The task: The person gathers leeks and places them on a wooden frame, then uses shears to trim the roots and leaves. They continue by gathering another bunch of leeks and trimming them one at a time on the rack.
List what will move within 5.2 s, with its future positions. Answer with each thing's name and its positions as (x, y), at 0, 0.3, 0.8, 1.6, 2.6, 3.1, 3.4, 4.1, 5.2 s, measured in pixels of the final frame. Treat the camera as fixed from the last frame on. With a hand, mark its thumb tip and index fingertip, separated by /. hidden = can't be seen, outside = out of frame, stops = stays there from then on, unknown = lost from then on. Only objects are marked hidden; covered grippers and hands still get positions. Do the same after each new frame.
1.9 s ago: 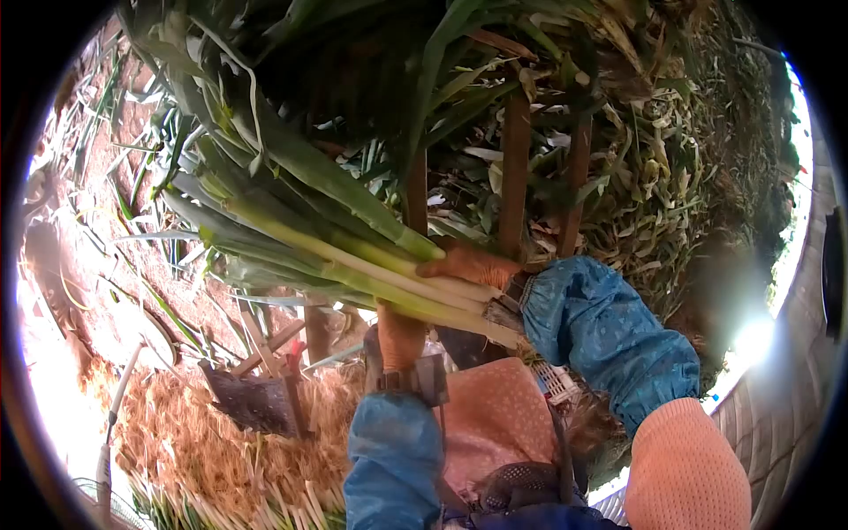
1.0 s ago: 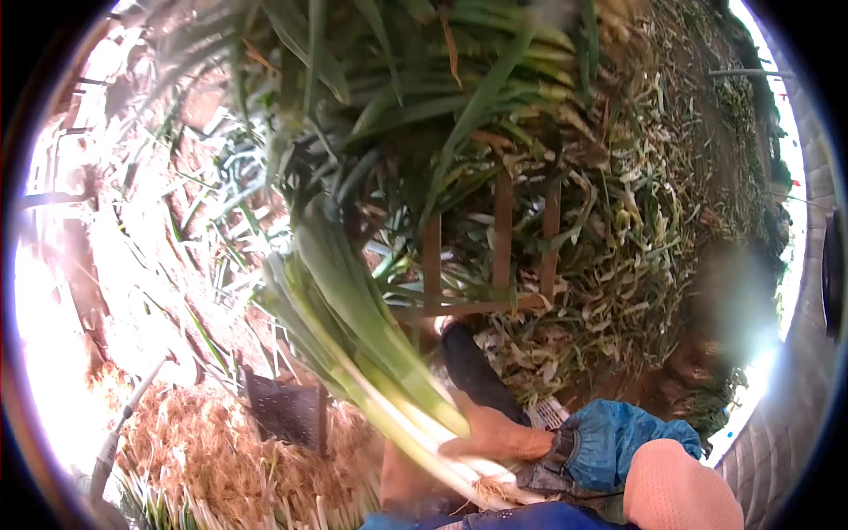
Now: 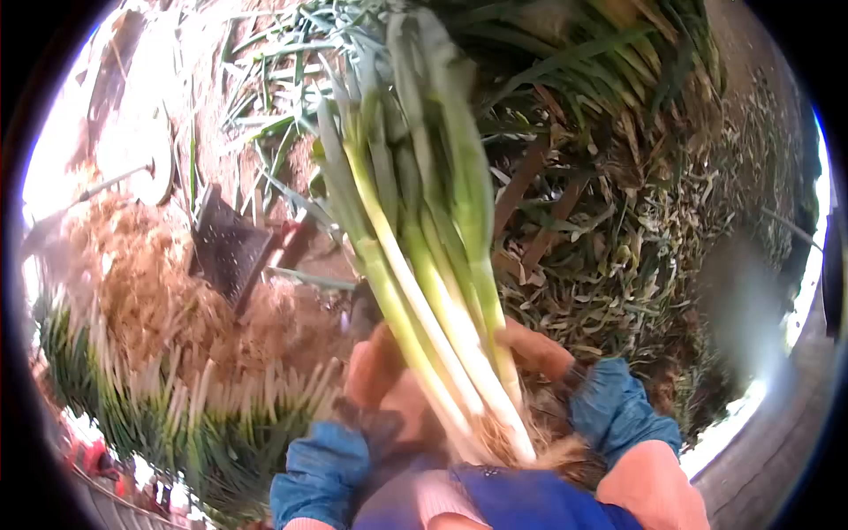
bunch of peeled leeks: (424, 252) (407, 268) (340, 302) (228, 524) (308, 453) (311, 428) (313, 428) (313, 428) hidden
left hand: (396, 303)/(420, 291) (379, 323)/(410, 310) (291, 409)/(309, 360) outside (303, 467)/(321, 477) (311, 451)/(324, 456) (347, 465)/(361, 461) (333, 460)/(342, 460) (512, 426)/(513, 419)
right hand: (469, 329)/(454, 304) (434, 348)/(438, 309) (337, 439)/(353, 379) outside (304, 478)/(286, 479) (312, 456)/(299, 457) (305, 455)/(296, 458) (304, 454)/(296, 455) (293, 435)/(284, 436)

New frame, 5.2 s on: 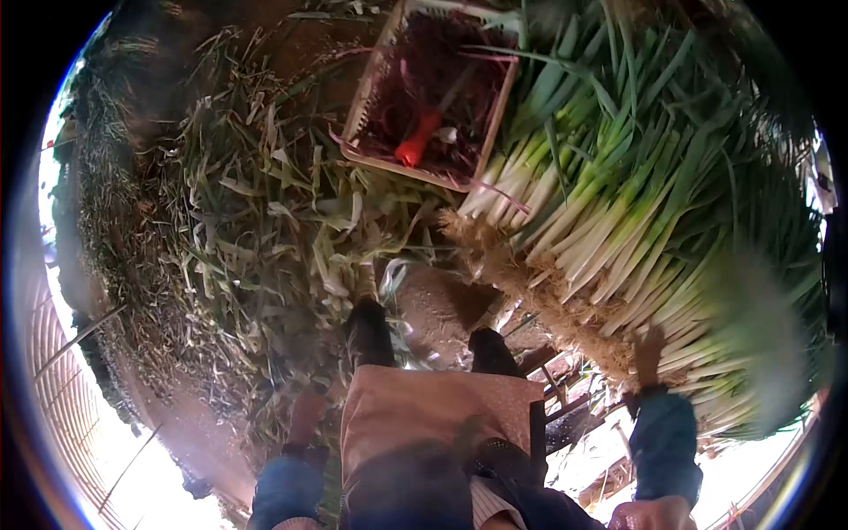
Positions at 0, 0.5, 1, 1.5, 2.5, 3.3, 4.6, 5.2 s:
metal trimming tool with thin tip: hidden hidden hidden hidden hidden hidden (604, 439) (613, 459)
left hand: (322, 399)/(321, 391) (215, 362)/(214, 350) (198, 303)/(195, 283) (332, 330)/(330, 310) (541, 382)/(542, 353) (687, 346)/(688, 306) (756, 295)/(764, 277) (684, 382)/(689, 358)
right hand: (633, 332)/(652, 319) (483, 438)/(491, 439) (446, 451)/(450, 443) (463, 450)/(466, 445) (576, 445)/(583, 445) (722, 415)/(727, 422) (589, 446)/(600, 449) (594, 472)/(597, 469)

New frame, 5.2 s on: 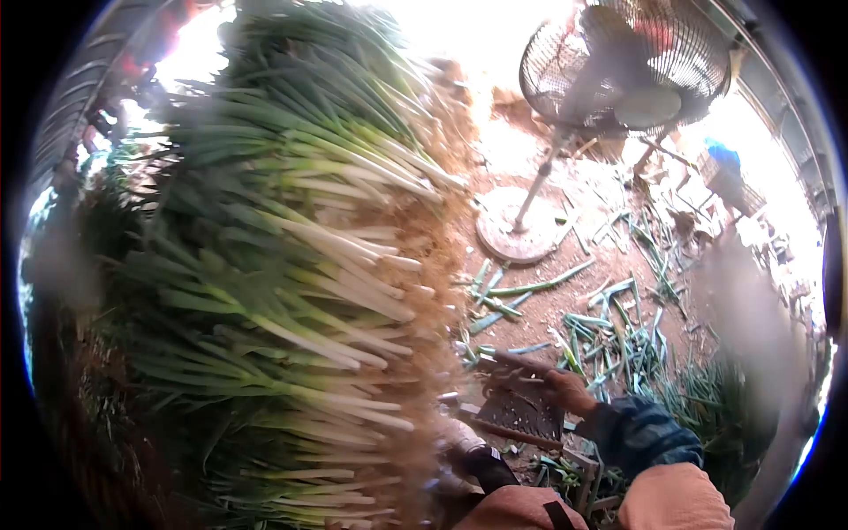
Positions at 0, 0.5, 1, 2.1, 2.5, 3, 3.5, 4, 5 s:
metal trimming tool with thin tip: (519, 362) outside hidden outside outside outside (656, 527) (606, 486) (625, 479)
left hand: (334, 481)/(319, 476) outside outside outside outside (665, 484)/(658, 487) (729, 423)/(726, 425) (727, 449)/(723, 455) (721, 468)/(715, 470)
right hand: (546, 390)/(543, 380) outside outside outside outside outside (609, 513)/(579, 529) (639, 469)/(609, 479) (649, 464)/(630, 474)

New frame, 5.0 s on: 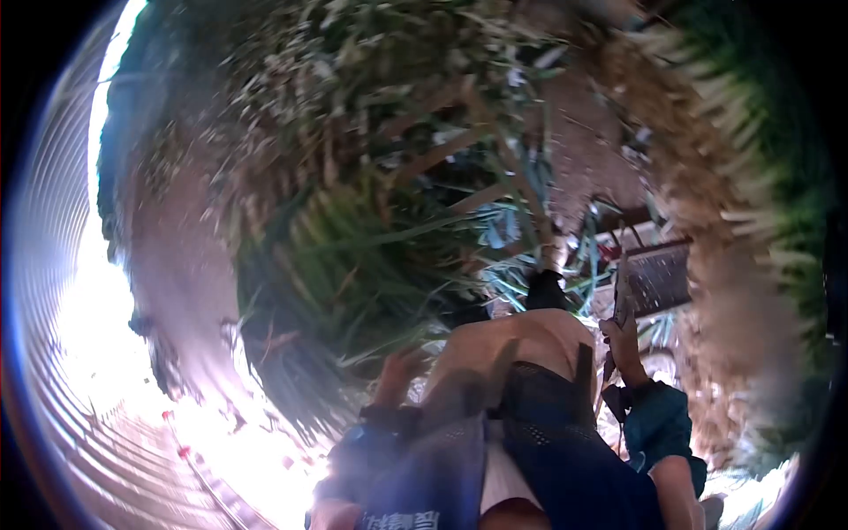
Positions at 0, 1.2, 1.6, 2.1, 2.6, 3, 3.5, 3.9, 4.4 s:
metal trimming tool with thin tip: (623, 291) (309, 328) (308, 345) (338, 333) (329, 317) (321, 327) (303, 304) (314, 265) (340, 319)
single leek with long pale stalk: hidden (290, 280) (302, 275) (302, 275) (302, 279) (288, 260) (273, 277) (309, 271) (324, 270)
left hand: (416, 360)/(419, 349) (313, 327)/(296, 315) (309, 324)/(300, 310) (203, 282)/(198, 272) (323, 315)/(314, 315) (308, 301)/(312, 294) (300, 320)/(291, 305) (325, 316)/(323, 305) (335, 315)/(331, 302)
right hand: (602, 322)/(612, 298) (326, 356)/(326, 327) (324, 371)/(328, 345) (366, 359)/(357, 327) (350, 346)/(351, 312) (345, 351)/(342, 317) (322, 317)/(316, 292) (332, 283)/(330, 250) (369, 346)/(360, 313)

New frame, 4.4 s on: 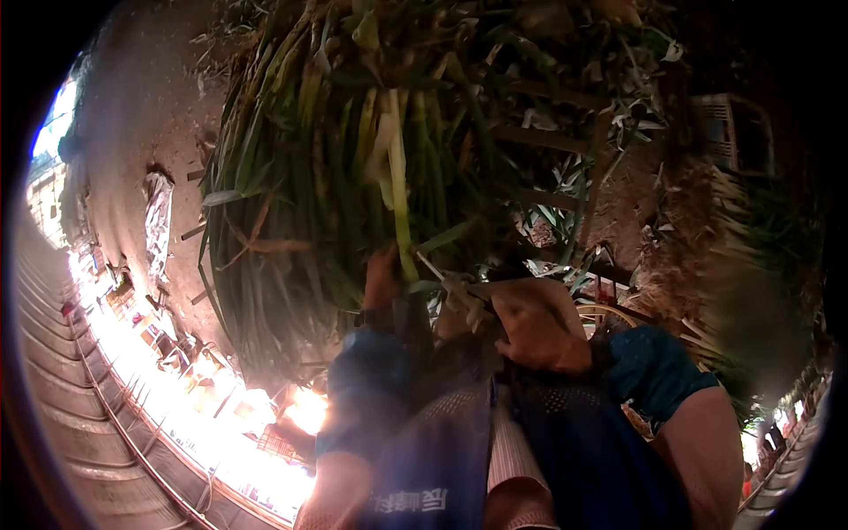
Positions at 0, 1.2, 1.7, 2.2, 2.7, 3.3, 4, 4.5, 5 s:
metal trimming tool with thin tip: (457, 289) (453, 267) (434, 244) (461, 292) (453, 292) (442, 257) (453, 141) (433, 191) (401, 218)
single leek with long pale stalk: (400, 192) (402, 186) (402, 175) (413, 191) (409, 193) (406, 176) (417, 187) (501, 161) (501, 161)
left hand: (410, 263)/(411, 244) (408, 244)/(411, 236) (421, 267)/(416, 248) (414, 250)/(416, 237) (402, 252)/(403, 238) (411, 250)/(405, 251) (431, 255)/(422, 252) (362, 187)/(356, 176) (359, 195)/(355, 183)
right hand: (499, 341)/(497, 298) (485, 321)/(487, 277) (475, 304)/(480, 255) (501, 344)/(505, 297) (487, 340)/(491, 296) (479, 303)/(486, 258) (463, 194)/(474, 158) (456, 233)/(465, 197) (427, 260)/(433, 220)

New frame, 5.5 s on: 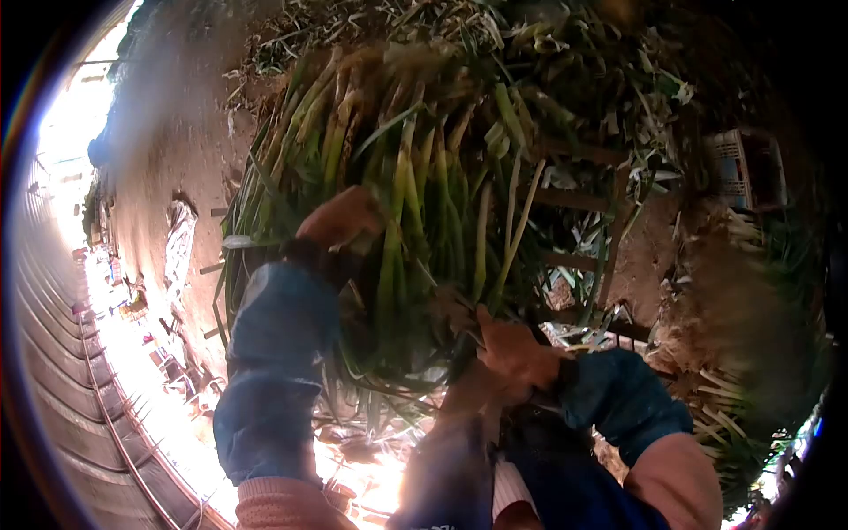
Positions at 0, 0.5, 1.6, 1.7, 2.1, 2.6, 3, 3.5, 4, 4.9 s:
metal trimming tool with thin tip: (449, 305) (435, 213) (433, 302) (426, 269) (423, 246) (427, 234) (439, 246) (462, 258) (443, 310) (447, 315)
single green-and-white leek: (396, 212) (396, 212) (395, 248) (394, 252) (392, 250) (407, 251) (418, 243) (482, 214) stops
single leek with dry brown skin: hidden hidden hidden hidden (367, 208) (367, 208) (367, 208) (367, 208) (395, 202) (412, 196)
left hand: (376, 232)/(380, 220) (366, 94)/(367, 104) (414, 326)/(404, 303) (406, 322)/(402, 313) (393, 320)/(407, 331) (405, 330)/(412, 331) (426, 329)/(428, 319) (377, 291)/(359, 282) (416, 271)/(398, 264) (398, 268)/(399, 264)
right hand: (477, 349)/(483, 305) (452, 263)/(463, 221) (462, 341)/(471, 299) (451, 309)/(462, 269) (451, 285)/(455, 249) (454, 267)/(457, 232) (469, 272)/(474, 237) (476, 302)/(491, 266) (468, 359)/(481, 308) (474, 358)/(483, 313)

